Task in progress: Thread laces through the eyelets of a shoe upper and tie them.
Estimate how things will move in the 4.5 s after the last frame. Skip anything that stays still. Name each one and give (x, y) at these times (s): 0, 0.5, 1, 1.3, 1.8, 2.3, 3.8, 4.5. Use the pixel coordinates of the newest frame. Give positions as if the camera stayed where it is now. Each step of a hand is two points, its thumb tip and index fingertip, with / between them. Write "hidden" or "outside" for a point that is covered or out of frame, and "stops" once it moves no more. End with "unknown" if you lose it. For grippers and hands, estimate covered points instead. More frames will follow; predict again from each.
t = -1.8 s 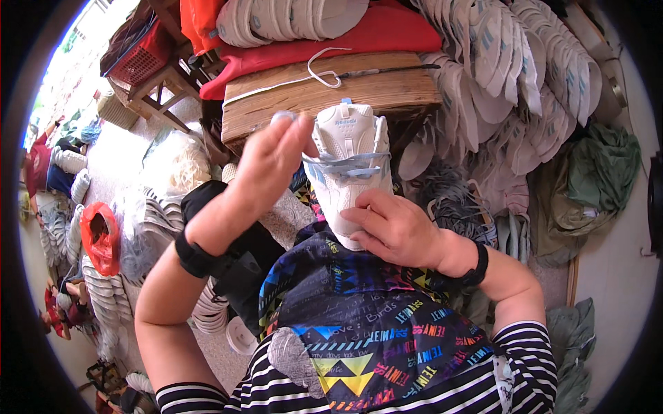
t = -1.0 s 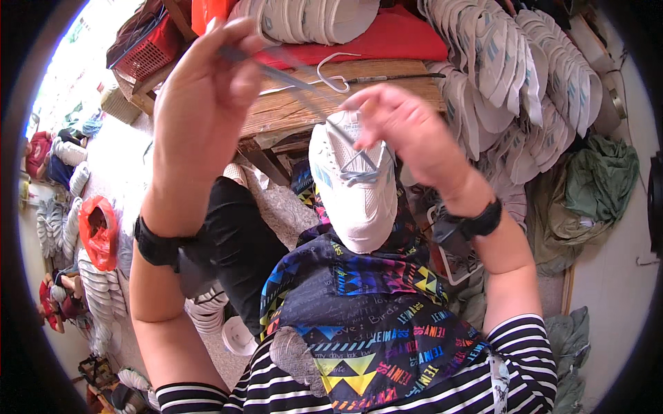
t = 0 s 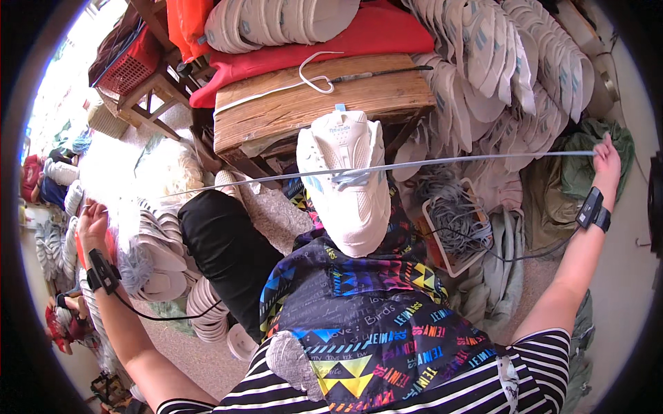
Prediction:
left hand: (89, 198)/(87, 202) (244, 146)/(257, 144) (313, 172)/(324, 188) (315, 177)/(316, 192) (316, 178)/(317, 161) (317, 179)/(317, 170) (90, 167)/(93, 162) (293, 175)/(299, 163)
right hand: (603, 135)/(600, 126) (417, 147)/(410, 141) (374, 168)/(377, 169) (376, 167)/(381, 160) (377, 158)/(369, 147) (376, 166)/(378, 156) (579, 76)/(573, 70) (520, 61)/(510, 58)

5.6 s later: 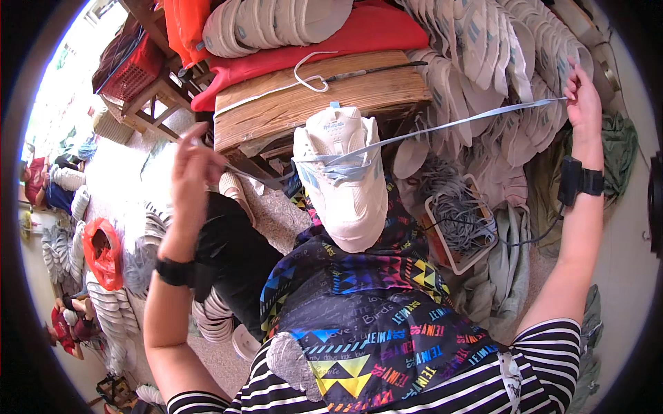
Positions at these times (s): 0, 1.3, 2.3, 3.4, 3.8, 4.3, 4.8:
light blue shoelace: (343, 161) (343, 168) (343, 171) (340, 176) (340, 175) (325, 176) (324, 176)
left hand: (201, 151)/(207, 134) (316, 171)/(322, 164) (309, 172)/(304, 176) (302, 172)/(310, 154) (319, 164)/(312, 160) (285, 148)/(298, 156) (282, 158)/(293, 151)
right hand: (576, 63)/(569, 56) (379, 156)/(379, 161) (376, 153)/(369, 142) (351, 153)/(353, 149) (358, 139)/(351, 132) (354, 142)/(353, 135) (346, 146)/(340, 133)

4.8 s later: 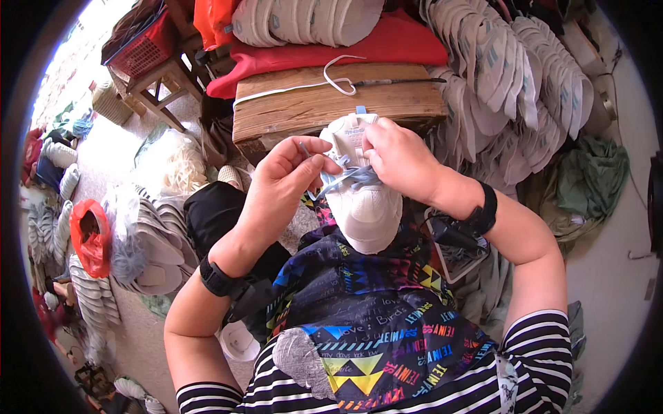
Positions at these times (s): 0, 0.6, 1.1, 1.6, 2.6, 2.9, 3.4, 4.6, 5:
light blue shoelace: (351, 176) (340, 174) (350, 175) (368, 166) (368, 173) (370, 176) (366, 171) stops
left hand: (318, 153)/(327, 148) (302, 147)/(310, 134) (328, 166)/(331, 165) (342, 158)/(343, 151) (348, 157)/(348, 147) (354, 159)/(354, 149) (332, 183)/(333, 172) (342, 149)/(343, 133) (337, 148)/(338, 138)
right hand: (371, 150)/(367, 137) (358, 156)/(353, 142) (357, 147)/(355, 133) (313, 74)/(307, 70) (386, 158)/(388, 146) (380, 154)/(386, 147) (414, 125)/(411, 127) (412, 152)/(415, 143) (394, 182)/(398, 185)

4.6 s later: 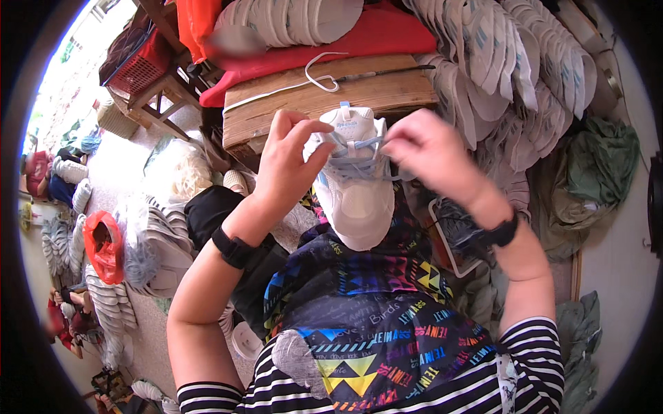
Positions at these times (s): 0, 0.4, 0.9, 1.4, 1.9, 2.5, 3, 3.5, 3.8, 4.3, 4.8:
left hand: (325, 147)/(324, 132) (320, 146)/(320, 137) (189, 146)/(185, 139) (285, 151)/(280, 135) (332, 153)/(324, 145) (320, 160)/(313, 156) (296, 157)/(296, 155) (267, 161)/(268, 153) (214, 152)/(219, 149) (143, 184)/(142, 175) (297, 144)/(300, 144)
right hand: (397, 144)/(399, 134) (380, 177)/(387, 179) (383, 164)/(381, 162) (373, 147)/(375, 135) (368, 148)/(372, 141) (367, 137)/(370, 138) (369, 148)/(376, 142) (403, 141)/(407, 140) (472, 121)/(466, 118) (513, 162)/(511, 155) (383, 153)/(384, 156)

